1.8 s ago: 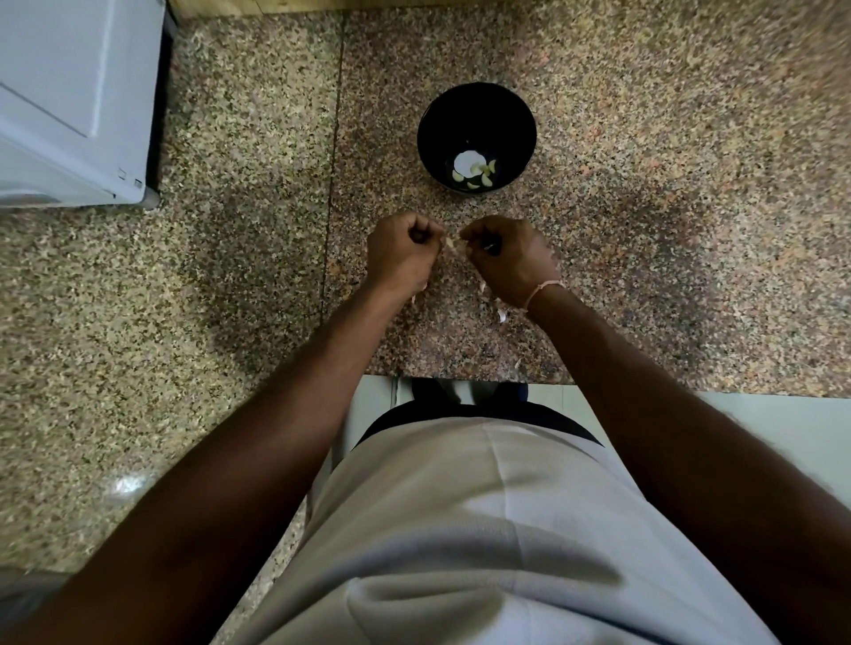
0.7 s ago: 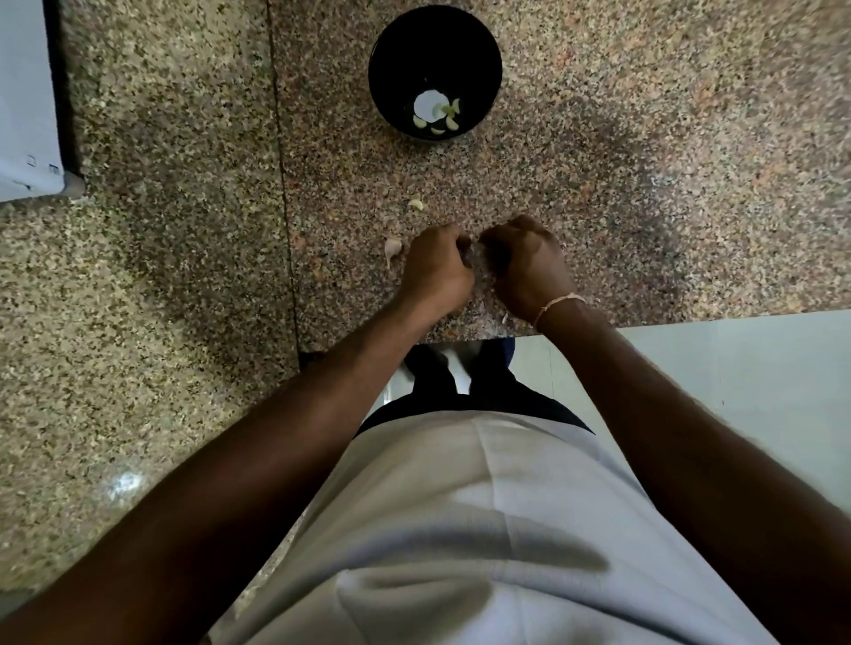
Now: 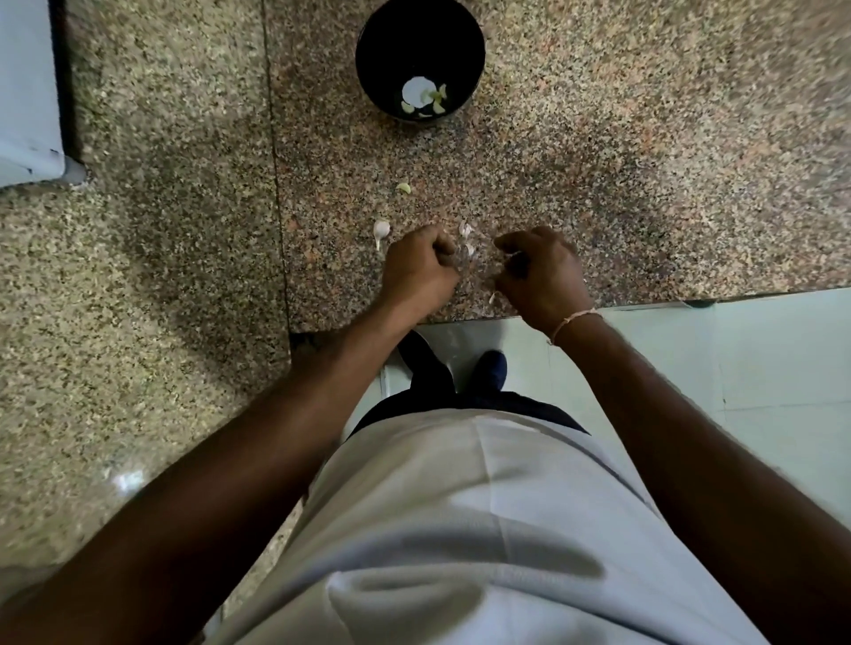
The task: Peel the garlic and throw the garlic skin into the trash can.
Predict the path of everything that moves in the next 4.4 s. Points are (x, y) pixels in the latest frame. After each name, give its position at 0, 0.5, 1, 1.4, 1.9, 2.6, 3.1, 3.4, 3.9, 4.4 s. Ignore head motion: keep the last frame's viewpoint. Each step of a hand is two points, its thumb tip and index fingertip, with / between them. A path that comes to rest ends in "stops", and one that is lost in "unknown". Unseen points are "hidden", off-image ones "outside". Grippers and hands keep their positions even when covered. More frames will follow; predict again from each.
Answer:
bunch of papery garlic skins: (467, 237) (469, 232) (459, 230) (482, 246) (462, 257) (461, 247) (511, 228) (507, 224) (515, 216) (499, 226)
left hand: (444, 268)/(453, 258) (453, 277)/(451, 265) (437, 263)/(443, 247) (453, 259)/(461, 244) (430, 261)/(441, 245) (439, 260)/(442, 251) (458, 255)/(460, 254) (462, 246)/(460, 243) (469, 233)/(471, 219) (466, 237)/(475, 249)
right hand: (500, 280)/(498, 248) (484, 269)/(481, 245) (478, 245)/(462, 231) (500, 261)/(492, 241) (468, 262)/(457, 231) (481, 237)/(470, 233) (513, 234)/(517, 221) (506, 231)/(510, 219) (516, 225)/(518, 212) (498, 234)/(500, 219)

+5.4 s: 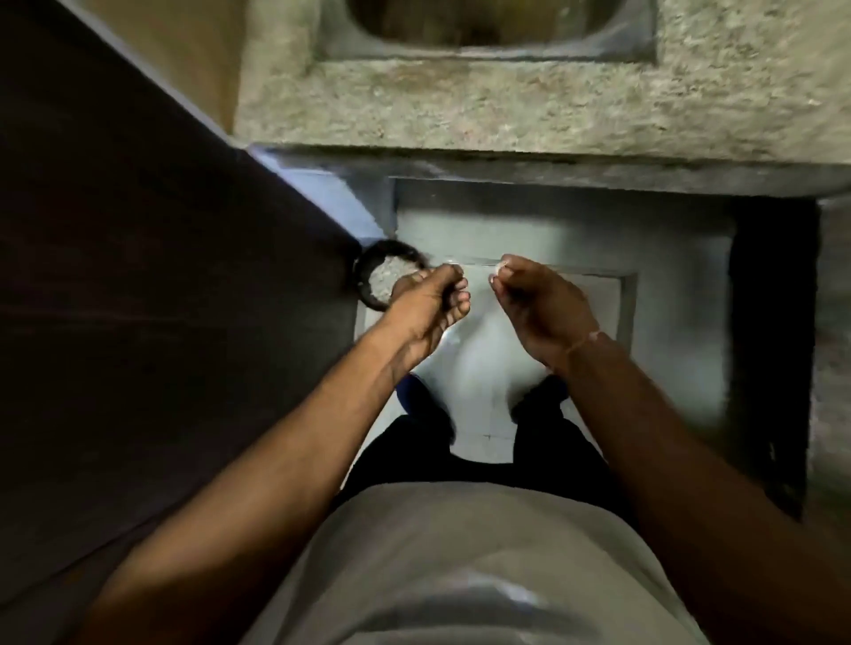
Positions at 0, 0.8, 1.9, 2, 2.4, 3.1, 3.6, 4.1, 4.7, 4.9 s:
bunch of papery garlic skins: (501, 270) (377, 276) (370, 284) (369, 280) hidden hidden hidden hidden hidden hidden
left hand: (451, 276)/(449, 279) (373, 294)/(372, 292) (368, 284)/(366, 279) (370, 284)/(368, 281) (367, 284)/(366, 282) (369, 285)/(366, 284) (338, 279)/(335, 271) (303, 250)/(284, 204) (738, 201)/outside outside
right hand: (490, 278)/(493, 262) (381, 280)/(375, 273) (374, 276)/(364, 274) (373, 273)/(364, 271) (376, 277)/(367, 275) (376, 272)/(370, 271) (344, 259)/(348, 260) (338, 260)/(323, 203) (814, 248)/outside outside

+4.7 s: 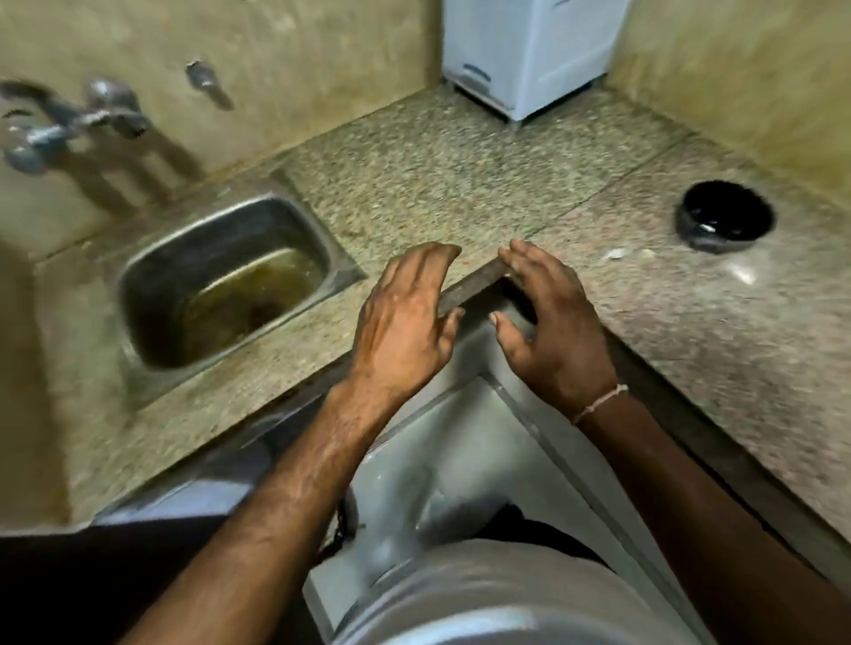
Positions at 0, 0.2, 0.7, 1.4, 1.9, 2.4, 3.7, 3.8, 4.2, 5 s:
peeled yellowish garlic clove: (648, 253) (648, 253) (648, 253) (694, 231) (735, 212) hidden hidden hidden hidden hidden
white unpeeled garlic piece with stem: (616, 254) (616, 254) (616, 254) (616, 254) (616, 254) (616, 254) (849, 135) outside outside outside
left hand: (453, 317)/(450, 255) (579, 269)/(590, 211) (663, 236)/(677, 205) (664, 244)/(670, 249) (748, 199)/(748, 197) (676, 217)/(681, 214) outside outside outside outside
right hand: (499, 316)/(505, 254) (616, 281)/(636, 227) (699, 246)/(723, 220) (700, 255)/(717, 242) (752, 223)/(773, 207) (701, 238)/(715, 228) outside outside outside outside

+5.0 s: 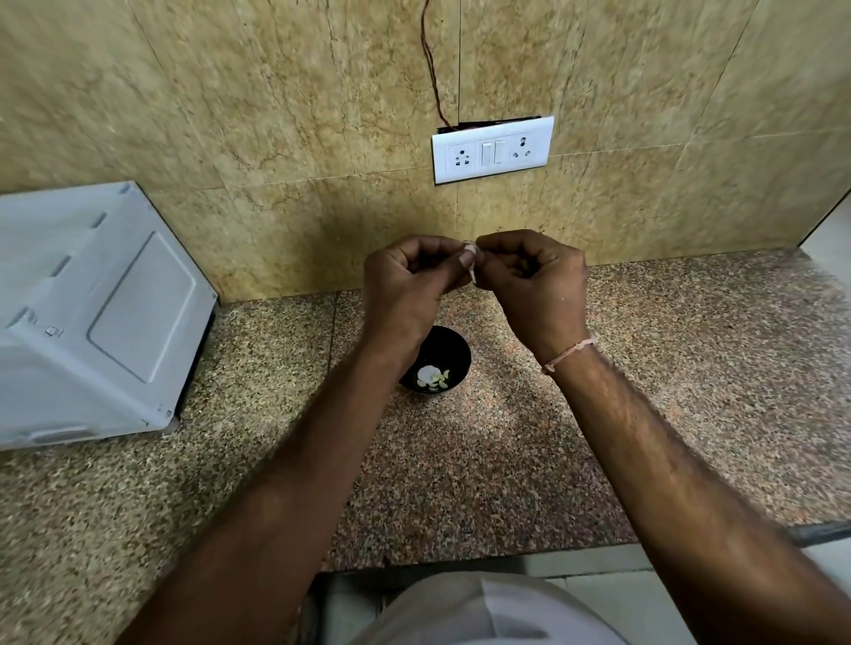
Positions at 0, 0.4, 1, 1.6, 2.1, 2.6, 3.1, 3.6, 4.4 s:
white unpeeled garlic piece with stem: (469, 253) (471, 268) (434, 403) (414, 463) stops
small slim garlic clove: hidden hidden (464, 403) (462, 459) (460, 474) (461, 474) hidden hidden hidden
left hand: (469, 259)/(461, 255) (471, 272)/(460, 267) (436, 408)/(428, 407) (417, 470)/(413, 470) (455, 479)/(450, 493) (459, 484)/(452, 504) (461, 475)/(459, 489) (460, 468)/(458, 479) (461, 474)/(459, 482)
right hand: (480, 255)/(483, 247) (487, 269)/(490, 261) (464, 412)/(463, 404) (469, 464)/(461, 456) (475, 468)/(464, 467) (475, 465)/(468, 468) (470, 468)/(471, 472) (463, 472)/(470, 474) (463, 471)/(469, 480)

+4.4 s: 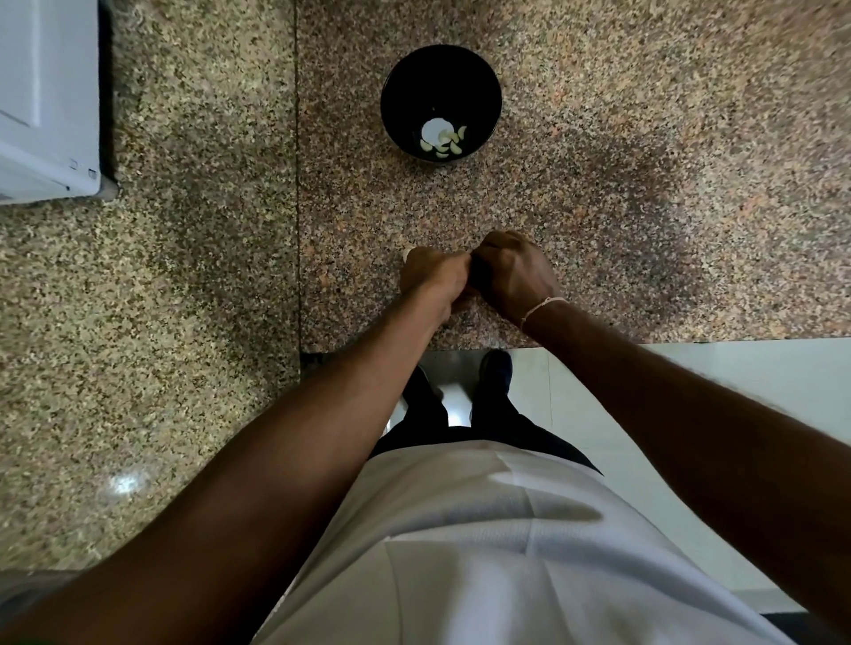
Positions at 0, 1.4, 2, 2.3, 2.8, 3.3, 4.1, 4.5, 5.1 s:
left hand: (468, 265)/(466, 272) (467, 253)/(465, 260) (471, 251)/(469, 259) (476, 250)/(473, 260) (471, 254)/(472, 260) (470, 249)/(474, 253) (470, 245)/(473, 246) stops
right hand: (471, 263)/(478, 272) (488, 256)/(484, 249) (485, 253)/(482, 252) (489, 249)/(484, 250) (487, 248)/(483, 250) (489, 241)/(483, 247) (485, 240)/(481, 247) (486, 247)/(477, 243) (493, 242)/(492, 228)

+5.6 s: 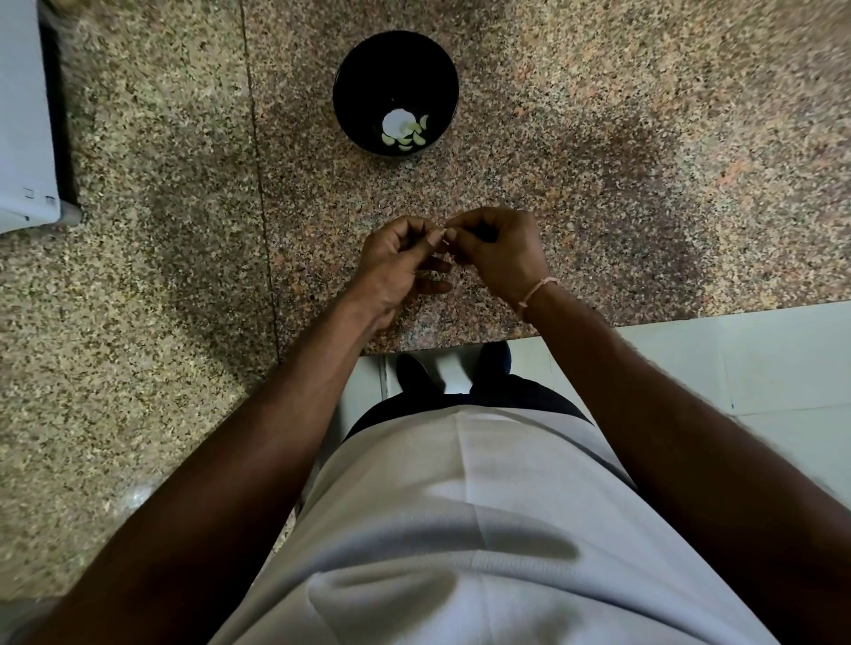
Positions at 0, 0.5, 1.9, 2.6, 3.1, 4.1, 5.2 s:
small slim garlic clove: (445, 237) (444, 231) (444, 232) (447, 230) (450, 231) (424, 226) (426, 229)
left hand: (439, 238)/(440, 238) (438, 238)/(436, 239) (445, 235)/(445, 239) (443, 232)/(447, 238) (442, 234)/(446, 240) (413, 255)/(421, 255) (432, 264)/(435, 266)
right hand: (452, 233)/(450, 231) (456, 230)/(451, 232) (453, 239)/(451, 228) (456, 235)/(452, 226) (460, 233)/(452, 220) (437, 226)/(432, 225) (477, 259)/(465, 251)

